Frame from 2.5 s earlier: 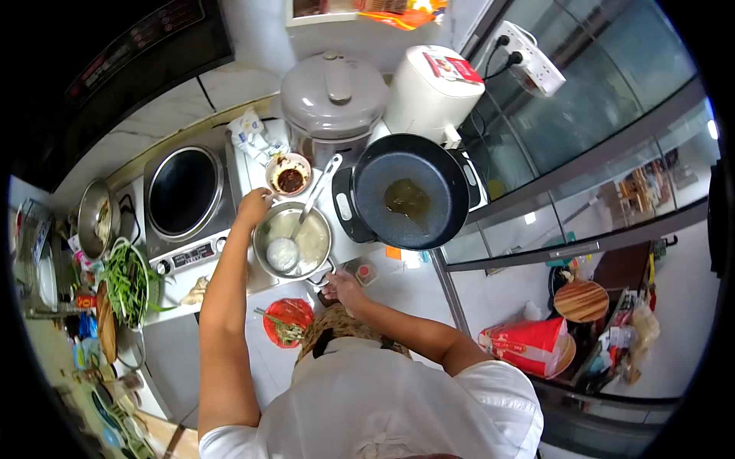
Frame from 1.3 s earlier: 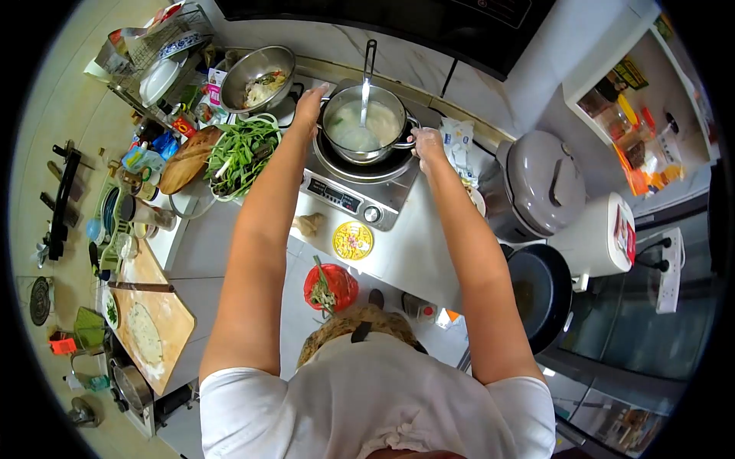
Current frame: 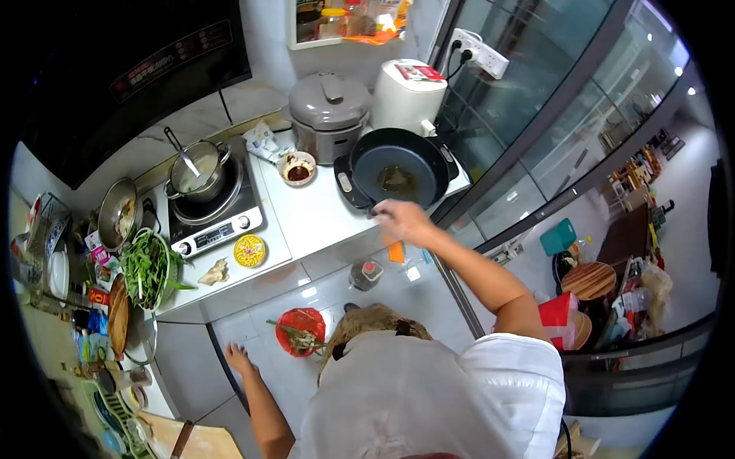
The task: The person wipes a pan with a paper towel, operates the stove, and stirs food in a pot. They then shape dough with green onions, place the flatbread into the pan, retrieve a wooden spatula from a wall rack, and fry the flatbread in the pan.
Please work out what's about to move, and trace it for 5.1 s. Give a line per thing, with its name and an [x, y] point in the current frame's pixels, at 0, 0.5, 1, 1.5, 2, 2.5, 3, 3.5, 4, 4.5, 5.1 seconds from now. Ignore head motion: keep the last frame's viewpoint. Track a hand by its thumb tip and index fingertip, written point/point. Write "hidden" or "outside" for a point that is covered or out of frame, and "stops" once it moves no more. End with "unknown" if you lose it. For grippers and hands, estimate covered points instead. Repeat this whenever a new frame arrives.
steel ladle: [187, 161] [187, 161] [187, 161] [187, 161] [187, 161] [184, 160] [194, 163] [182, 157] [206, 181] [206, 179] [210, 168]
left hand: [232, 343]/[231, 340] [272, 390]/[273, 390] [310, 373]/[308, 373] [321, 397]/[320, 396] [316, 436]/[317, 434] [322, 426]/[323, 424] [304, 409]/[304, 408] [282, 412]/[283, 410] [279, 418]/[280, 416] [296, 421]/[297, 420] [287, 415]/[288, 414]
right hand: [379, 220]/[379, 211] [492, 102]/[490, 83] [484, 76]/[483, 59] [439, 79]/[440, 70] [262, 176]/[263, 169] [182, 150]/[191, 149] [170, 142]/[174, 141] [164, 136]/[172, 134] [215, 188]/[211, 185] [207, 179]/[207, 176] [213, 175]/[212, 173]

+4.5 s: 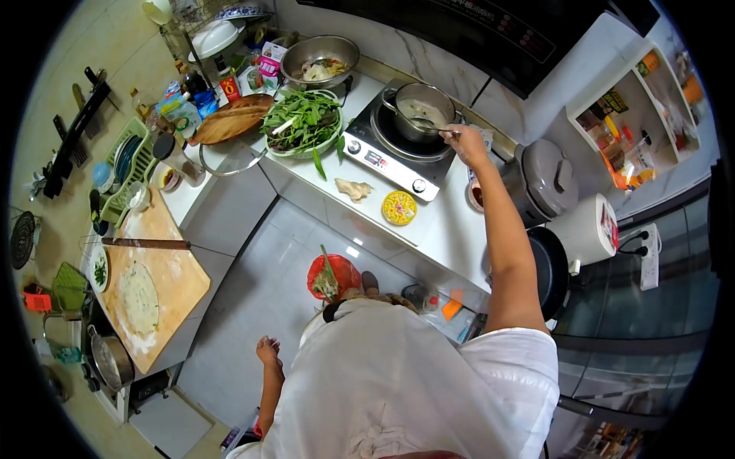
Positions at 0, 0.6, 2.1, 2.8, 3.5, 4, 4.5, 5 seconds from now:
left hand: [266, 336]/[267, 335] [267, 326]/[268, 325] [275, 348]/[276, 347] [273, 340]/[275, 339] [274, 345]/[275, 344] [273, 350]/[274, 349] [267, 358]/[268, 355] [279, 375]/[279, 372]
right hand: [444, 136]/[444, 132] [448, 136]/[448, 133] [357, 148]/[357, 144] [357, 148]/[360, 142] [355, 150]/[358, 139] [342, 167]/[344, 155] [346, 279]/[351, 274] [389, 314]/[392, 309]

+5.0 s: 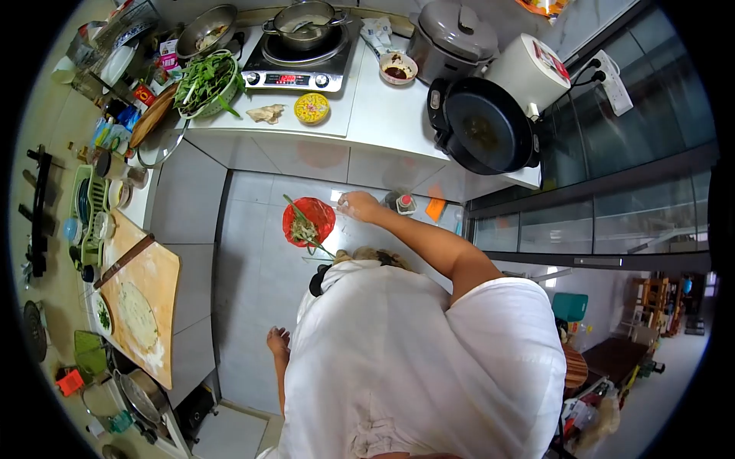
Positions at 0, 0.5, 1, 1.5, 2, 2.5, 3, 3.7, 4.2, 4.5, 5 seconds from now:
left hand: [273, 326]/[274, 324] [310, 312]/[311, 310] [367, 195]/[370, 195] [436, 117]/[434, 118] [436, 119]/[438, 123] [445, 115]/[446, 120] [439, 120]/[439, 123] [439, 125]/[439, 123] [445, 115]/[444, 113] [447, 113]/[445, 111] [454, 112]/[450, 109]
right hand: [338, 210]/[342, 205] [443, 219]/[444, 222] [527, 199]/[522, 199] [544, 154]/[537, 154] [535, 150]/[531, 150] [537, 151]/[534, 151] [541, 151]/[538, 151] [543, 158]/[541, 154] [541, 160]/[538, 157] stops

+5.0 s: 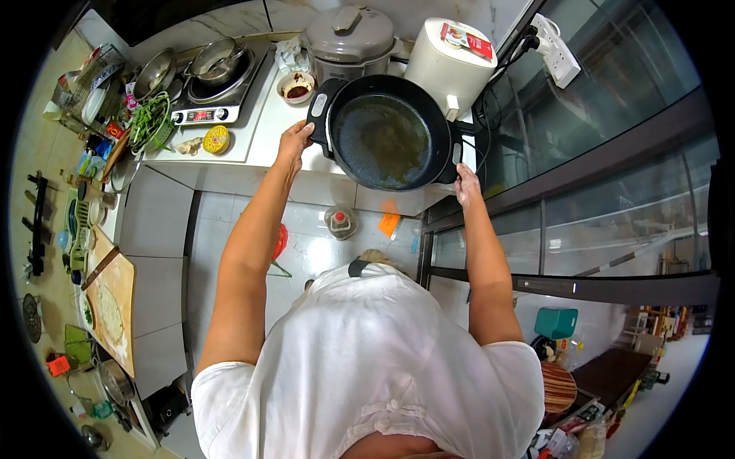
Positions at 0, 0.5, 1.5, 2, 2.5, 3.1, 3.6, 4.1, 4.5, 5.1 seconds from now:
left hand: [313, 125]/[315, 122] [309, 138]/[313, 134] [307, 142]/[310, 138] [307, 140]/[312, 139] [305, 133]/[309, 134] [305, 138]/[308, 133] [308, 135]/[313, 130] [306, 123]/[310, 123] [305, 122]/[309, 123] [309, 116]/[312, 118]
right hand: [457, 164]/[458, 161] [463, 158]/[466, 154] [463, 154]/[466, 149] [463, 154]/[466, 151] [462, 151]/[463, 148] [459, 163]/[462, 158] [462, 161]/[465, 156] [455, 154]/[457, 154] stops

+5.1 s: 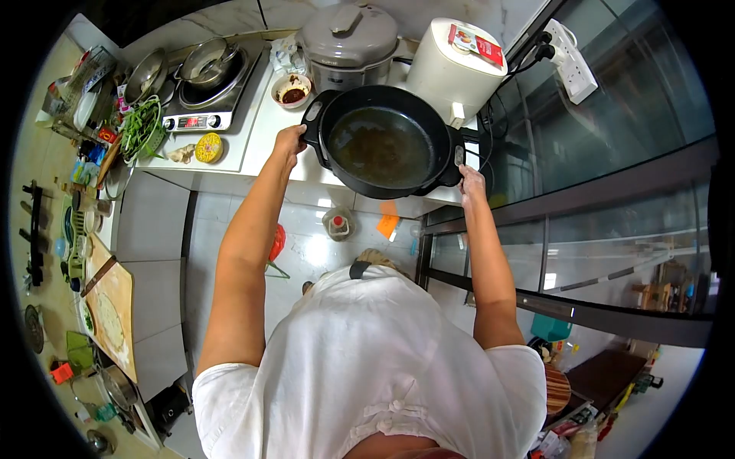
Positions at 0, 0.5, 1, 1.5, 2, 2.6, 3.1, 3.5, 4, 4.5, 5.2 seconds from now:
left hand: [305, 126]/[308, 128] [303, 138]/[308, 138] [308, 140]/[312, 139] [258, 216]/[263, 217] [191, 336]/[194, 331] [201, 413]/[202, 408] [151, 394]/[153, 389] [117, 359]/[121, 354] [106, 343]/[108, 332] [101, 336]/[103, 329] [112, 348]/[116, 344]
right hand: [459, 165]/[459, 166] [457, 166]/[460, 163] [459, 163]/[460, 161] [421, 165]/[424, 149] [160, 277]/[155, 274] [124, 324]/[126, 318] [109, 317]/[112, 310] [113, 315]/[114, 311] [94, 324]/[95, 319] [120, 312]/[119, 316] [93, 332]/[92, 325]

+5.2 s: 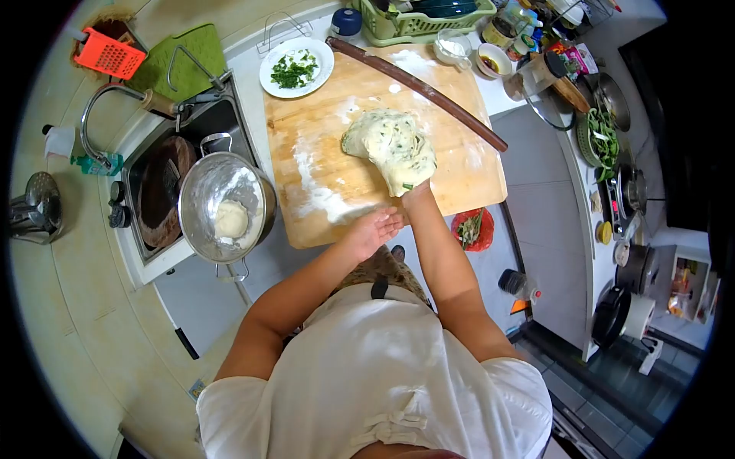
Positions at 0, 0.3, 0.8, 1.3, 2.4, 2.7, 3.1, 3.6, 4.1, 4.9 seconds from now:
green onion flatbread dough: [392, 147] [400, 171] [463, 219] [560, 299] [615, 336] [628, 334] [629, 324] [627, 321] [622, 323] [613, 321]
left hand: [386, 207]/[396, 209] [372, 167]/[393, 160] [454, 193]/[471, 186] [567, 281]/[572, 274] [622, 320]/[622, 327] [635, 317]/[636, 325] [636, 306]/[637, 313] [638, 300]/[633, 313] [635, 305]/[630, 315] [614, 313]/[617, 300]
right hand: [383, 144]/[384, 131] [391, 172]/[395, 155] [499, 213]/[484, 203] [586, 305]/[585, 296] [611, 352]/[612, 344] [625, 346]/[627, 338] [628, 332]/[629, 324] [626, 326]/[628, 316] [619, 328]/[620, 320] [613, 330]/[613, 325]

